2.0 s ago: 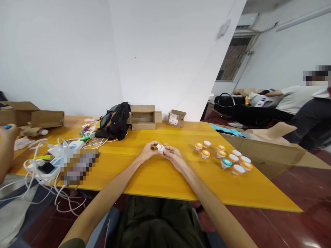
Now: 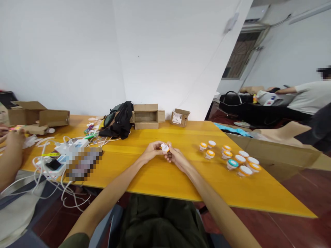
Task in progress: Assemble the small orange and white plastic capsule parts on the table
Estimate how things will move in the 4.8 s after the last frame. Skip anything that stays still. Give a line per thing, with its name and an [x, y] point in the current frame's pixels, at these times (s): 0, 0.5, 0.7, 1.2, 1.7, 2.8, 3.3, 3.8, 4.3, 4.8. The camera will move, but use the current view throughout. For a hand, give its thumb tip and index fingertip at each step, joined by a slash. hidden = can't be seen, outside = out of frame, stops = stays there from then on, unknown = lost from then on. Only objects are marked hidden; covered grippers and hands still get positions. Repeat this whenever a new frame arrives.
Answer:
small white and orange plastic capsule part: [164, 147] [161, 142] [160, 143] [161, 142] [162, 145] [161, 146] [162, 146] [163, 147] [163, 146] [159, 142]
left hand: [168, 154]/[167, 146] [164, 146]/[163, 141] [163, 147]/[162, 141] [163, 145]/[161, 141] [167, 151]/[163, 145] [166, 151]/[163, 145] [167, 151]/[164, 145] [167, 153]/[165, 145] [167, 152]/[165, 145] [163, 145]/[161, 141]
right hand: [165, 145]/[164, 153] [169, 146]/[166, 138] [169, 148]/[164, 143] [164, 147]/[164, 146] [165, 147]/[165, 146] [165, 147]/[163, 148] [165, 145]/[163, 150] [165, 144]/[163, 152] [165, 146]/[163, 151] [169, 148]/[165, 141]

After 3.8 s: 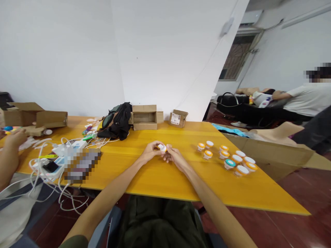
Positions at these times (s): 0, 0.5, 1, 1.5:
left hand: [166, 153]/[164, 146] [166, 153]/[163, 146] [162, 146]/[159, 142] [163, 151]/[162, 144]
right hand: [164, 145]/[162, 153] [164, 147]/[161, 152] [167, 149]/[164, 142] [169, 145]/[169, 143]

